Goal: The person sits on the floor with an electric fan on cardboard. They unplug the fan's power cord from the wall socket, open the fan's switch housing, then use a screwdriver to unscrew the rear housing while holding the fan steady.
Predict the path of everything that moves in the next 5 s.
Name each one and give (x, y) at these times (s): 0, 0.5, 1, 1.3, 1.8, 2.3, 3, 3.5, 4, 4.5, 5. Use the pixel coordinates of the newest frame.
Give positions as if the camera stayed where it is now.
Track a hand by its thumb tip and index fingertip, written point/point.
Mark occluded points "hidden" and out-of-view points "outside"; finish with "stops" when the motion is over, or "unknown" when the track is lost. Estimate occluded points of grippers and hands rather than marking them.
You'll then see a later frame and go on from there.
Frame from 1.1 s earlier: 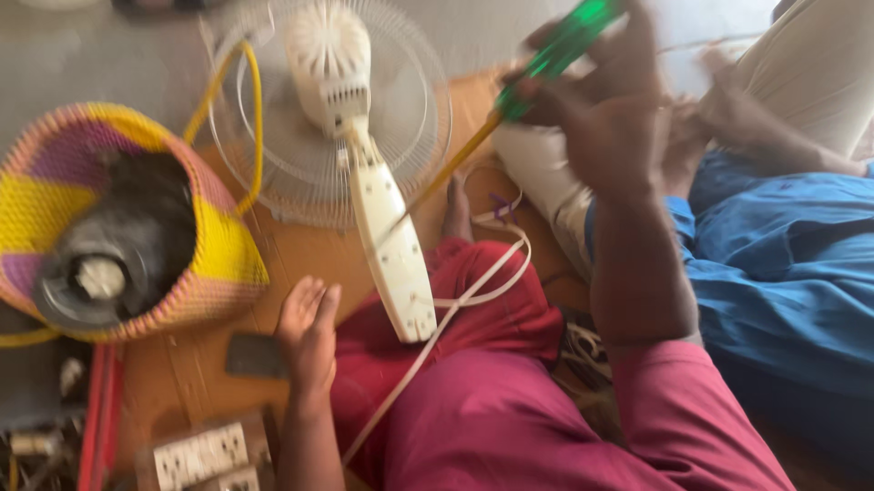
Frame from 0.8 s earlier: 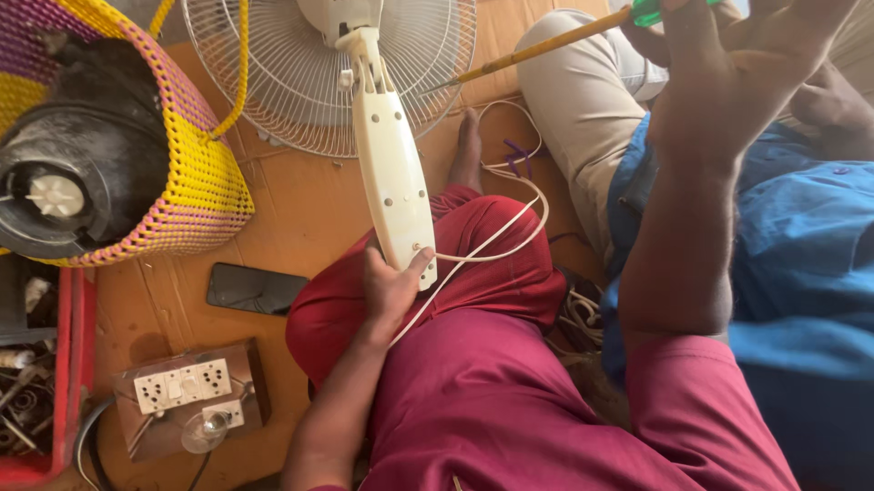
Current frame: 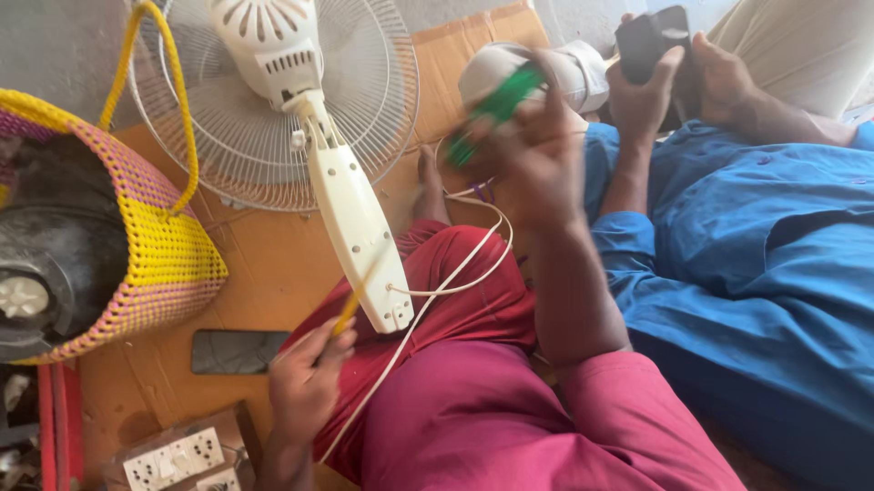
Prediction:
green screwdriver handle: (494, 109) (447, 157) (431, 163) (426, 168) (409, 206) (449, 165) (586, 72) (526, 73) (506, 67) (459, 77) (445, 123)
yellow-sleeved screwdriver shaft: (350, 308) (211, 381) (235, 361) (237, 351) (269, 305) (329, 256) (441, 125) (396, 113) (386, 103) (365, 103) (363, 140)
left hand: (336, 333)/(339, 313) (256, 350)/(229, 348) (288, 325)/(262, 321) (285, 311)/(265, 304) (298, 262)/(313, 254) (358, 258)/(367, 255) (400, 310)/(392, 291) stops
right hand: (480, 126)/(523, 46) (452, 168)/(473, 97) (432, 176)/(451, 106) (426, 185)/(445, 111) (391, 231)/(422, 161) (429, 184)/(469, 116) (543, 104)/(651, 28) (492, 111)/(562, 7) (476, 111)/(534, 8) (442, 116)/(476, 18) (438, 135)/(442, 69)

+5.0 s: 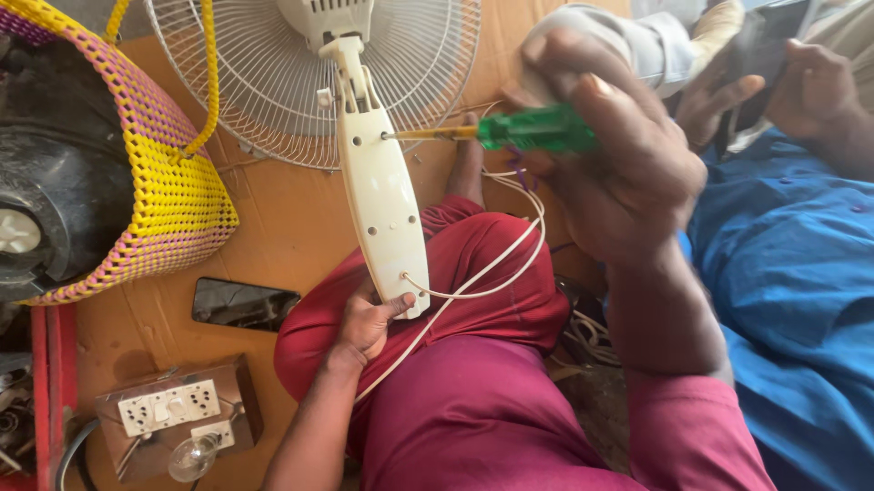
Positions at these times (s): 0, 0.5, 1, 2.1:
green screwdriver handle: (538, 131) (524, 65) (514, 64) (491, 58)
left hand: (411, 297)/(403, 270) (409, 283)/(404, 256) stops
right hand: (518, 136)/(561, 69) (511, 64)/outside (498, 65)/outside (464, 74)/outside

